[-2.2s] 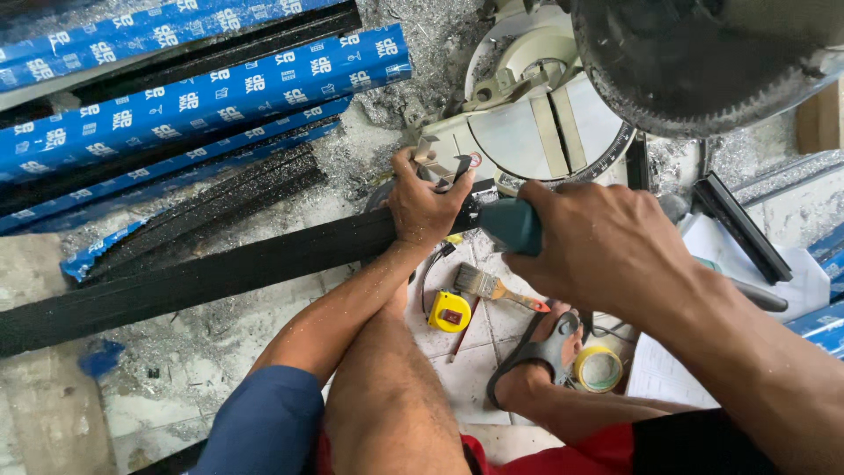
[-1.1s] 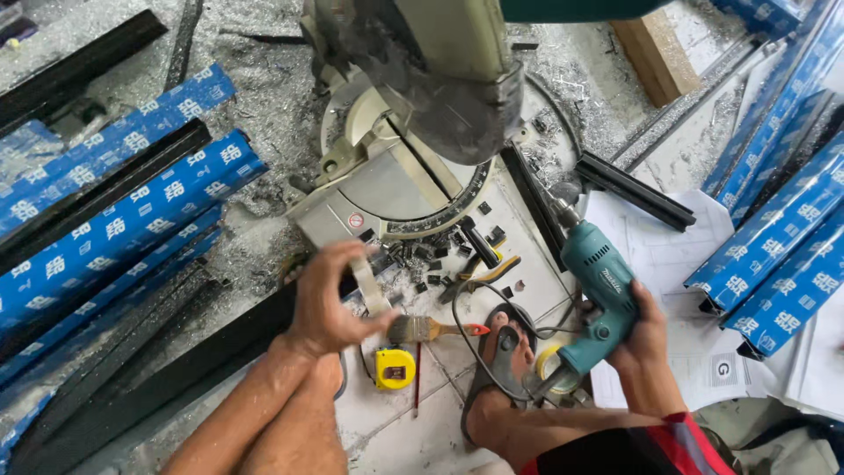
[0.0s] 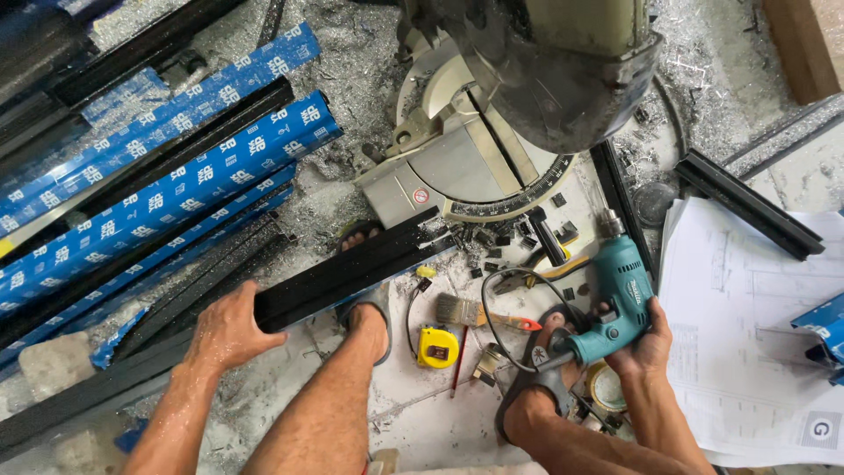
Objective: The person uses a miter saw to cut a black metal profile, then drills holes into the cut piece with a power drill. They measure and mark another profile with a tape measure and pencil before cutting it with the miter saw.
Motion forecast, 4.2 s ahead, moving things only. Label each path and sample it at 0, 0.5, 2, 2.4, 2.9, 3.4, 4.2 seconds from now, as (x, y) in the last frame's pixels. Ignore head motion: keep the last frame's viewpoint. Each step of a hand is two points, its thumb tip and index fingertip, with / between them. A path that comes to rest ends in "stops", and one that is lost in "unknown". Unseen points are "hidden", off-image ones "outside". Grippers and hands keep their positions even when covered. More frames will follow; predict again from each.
long black metal profile: (211, 330) (231, 352) (243, 339) (246, 330) (258, 324) stops
left hand: (297, 335)/(257, 300) (333, 317)/(291, 291) (290, 327)/(250, 308) (298, 307)/(269, 292) (323, 318)/(282, 291) (295, 440)/(284, 426) (159, 460)/(172, 434)
right hand: (647, 296)/(627, 296) (649, 299)/(632, 311) (482, 248)/(478, 177) (491, 238)/(499, 159) (515, 327)/(517, 314) (596, 351)/(603, 337) (601, 399)/(604, 396)

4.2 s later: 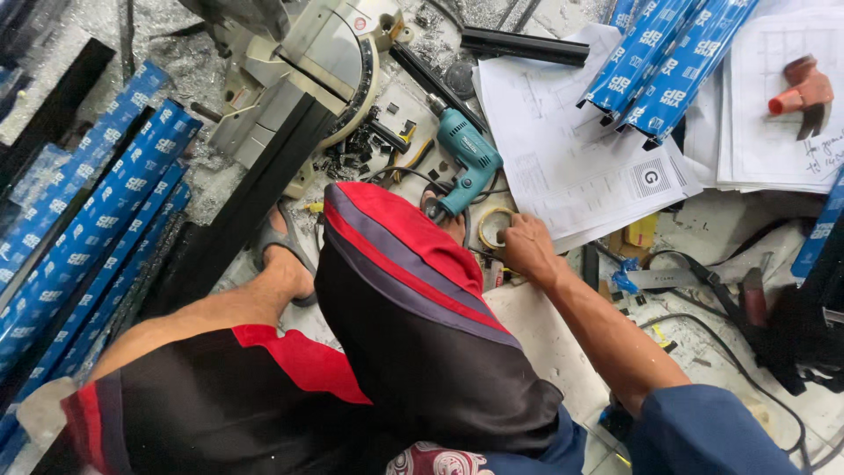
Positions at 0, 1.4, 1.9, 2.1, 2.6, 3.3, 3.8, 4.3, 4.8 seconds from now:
roll of yellow masking tape: (494, 228) (288, 163) (310, 188) (295, 191) (278, 195) (272, 195) (258, 207) (186, 247) (211, 228)
left hand: (139, 423)/(147, 404) (299, 203)/(303, 194) (319, 220)/(320, 211) (293, 206)/(287, 177) (292, 204)/(277, 198) (281, 196)/(264, 195) (276, 216)/(276, 204) (221, 238)/(217, 228) (227, 219)/(235, 224)
right hand: (496, 247)/(499, 245) (299, 183)/(307, 139) (326, 208)/(317, 166) (317, 212)/(298, 166) (324, 181)/(319, 161) (312, 194)/(303, 183) (298, 197)/(290, 185) (248, 174)/(241, 169) (267, 155)/(260, 148)

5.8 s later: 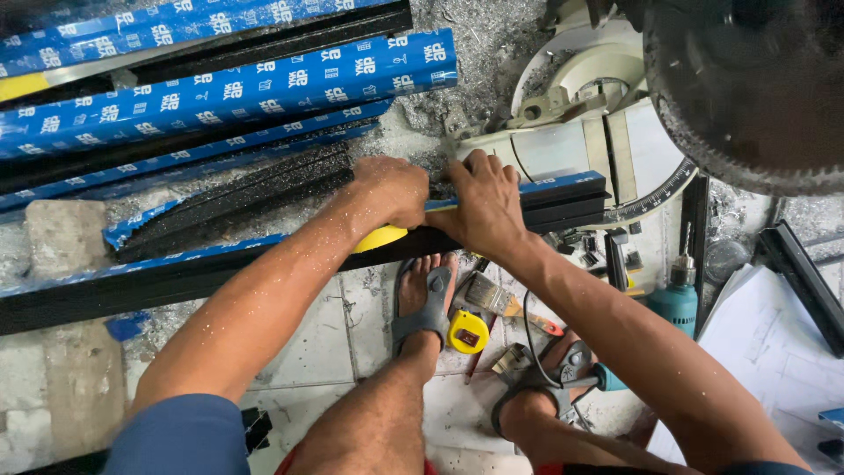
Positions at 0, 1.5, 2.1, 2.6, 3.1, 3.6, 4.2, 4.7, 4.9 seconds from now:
roll of yellow masking tape: (377, 235) (362, 243) (361, 243) (357, 246) (417, 286) (464, 315) (454, 320) (450, 306) (444, 308)
left hand: (411, 213)/(407, 203) (405, 211)/(379, 206) (405, 212)/(374, 205) (404, 212)/(367, 214) (447, 283)/(447, 250) (482, 313)/(482, 290) (473, 323)/(493, 274) (473, 318)/(458, 291) (477, 311)/(468, 298)
right hand: (424, 217)/(446, 182) (425, 209)/(460, 172) (439, 225)/(459, 213) (503, 224)/(513, 175) (486, 302)/(487, 259) (469, 299)/(478, 263) (472, 301)/(483, 268) (482, 298)/(491, 263) (480, 296)/(488, 267)

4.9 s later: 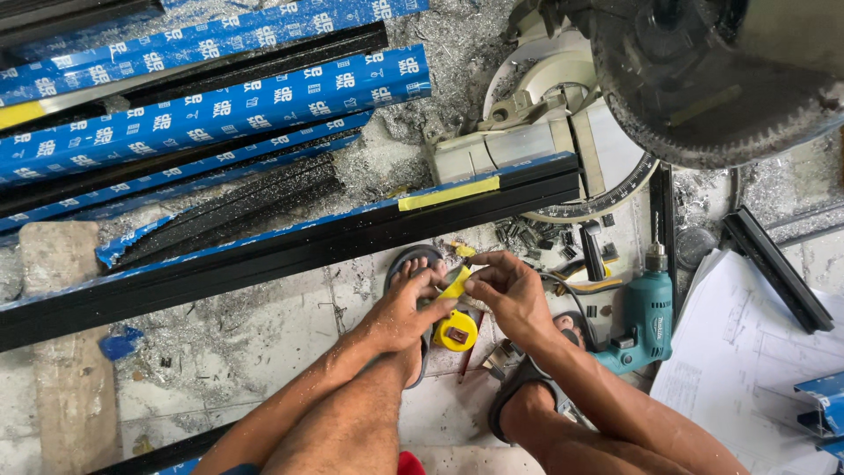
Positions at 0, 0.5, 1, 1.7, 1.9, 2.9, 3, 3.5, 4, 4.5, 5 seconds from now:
roll of yellow masking tape: (429, 303) (388, 304) hidden hidden hidden hidden hidden hidden (332, 322) (336, 327) (341, 333)
left hand: (460, 302)/(451, 293) (412, 295)/(417, 289) (390, 255)/(386, 257) (399, 246)/(385, 247) (397, 244)/(385, 245) (395, 245)/(389, 243) (396, 245)/(392, 242) (404, 259)/(399, 265) (359, 326)/(346, 299) (460, 250)/(439, 190) (415, 248)/(401, 198)
right hand: (462, 289)/(468, 261) (475, 272)/(491, 258) (483, 228)/(501, 226) (487, 222)/(502, 220) (490, 221)/(514, 201) (413, 239)/(435, 186) (412, 239)/(438, 187) (412, 239)/(437, 189) (409, 243)/(438, 191) (461, 241)/(442, 186) (490, 229)/(469, 180)

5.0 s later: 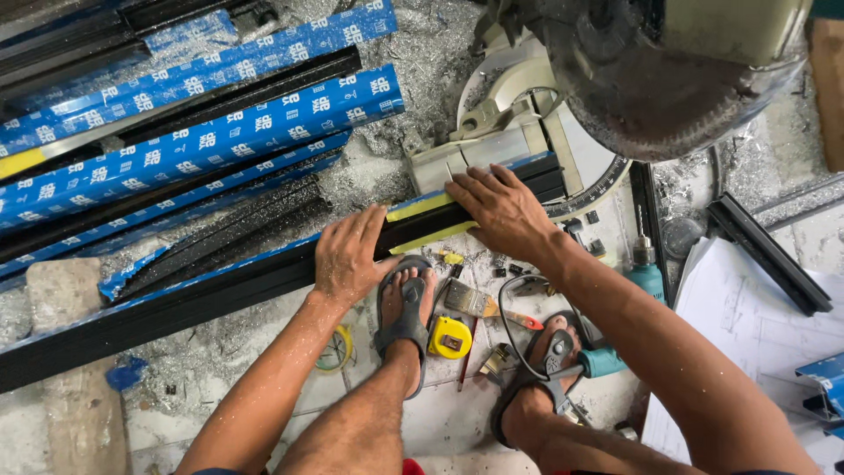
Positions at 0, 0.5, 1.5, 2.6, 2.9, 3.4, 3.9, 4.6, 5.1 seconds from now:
long black metal profile: (274, 273) (281, 269) (294, 267) (273, 270) stops
yellow tape measure: (450, 338) (450, 338) (450, 338) (450, 338) (457, 342) (457, 341) (476, 335) (456, 330) (403, 278)
red pencil: (467, 354) (467, 354) (467, 354) hidden hidden (521, 290) (540, 285) (501, 284) (566, 174)
left hand: (401, 257)/(382, 210) (439, 260)/(407, 196) (466, 227)/(437, 189) (432, 244)/(420, 196) (440, 360)/(458, 324) (447, 353)/(469, 316) (474, 348)/(478, 321) (494, 320)/(493, 284) (421, 242)/(391, 213)
right hand: (472, 233)/(446, 187) (451, 242)/(462, 175) (498, 322)/(501, 296) (481, 343)/(482, 344) (488, 345)/(488, 345) (508, 312)/(517, 314) (531, 304)/(525, 295) (484, 312)/(478, 287) (535, 188)/(541, 175)

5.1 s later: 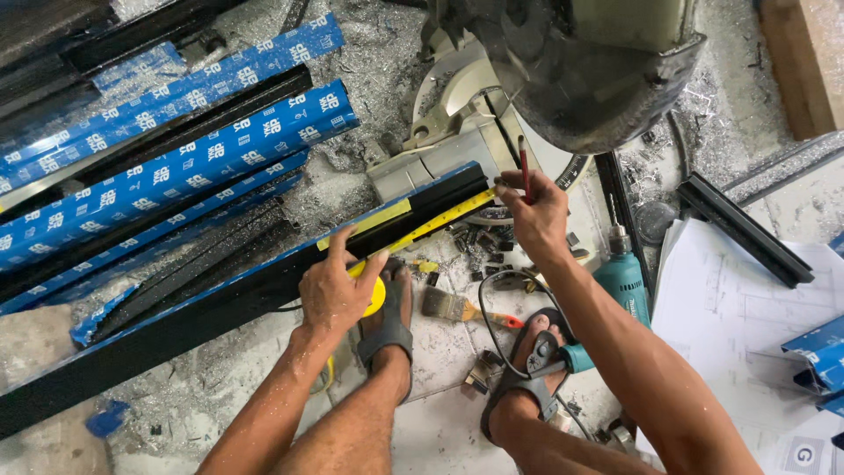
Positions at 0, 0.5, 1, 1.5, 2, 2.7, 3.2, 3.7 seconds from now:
red pencil: (525, 172) (505, 169) (542, 209) (508, 182) (508, 182) (511, 181) (511, 181) (528, 188)
left hand: (383, 257)/(351, 230) (377, 247)/(368, 226) stops
right hand: (494, 189)/(499, 175) (486, 185)/(488, 175) (515, 182)/(487, 182) (463, 197)/(454, 192) (465, 194)/(457, 192) (465, 194)/(458, 188) (466, 196)/(458, 192) (477, 201)/(468, 198)

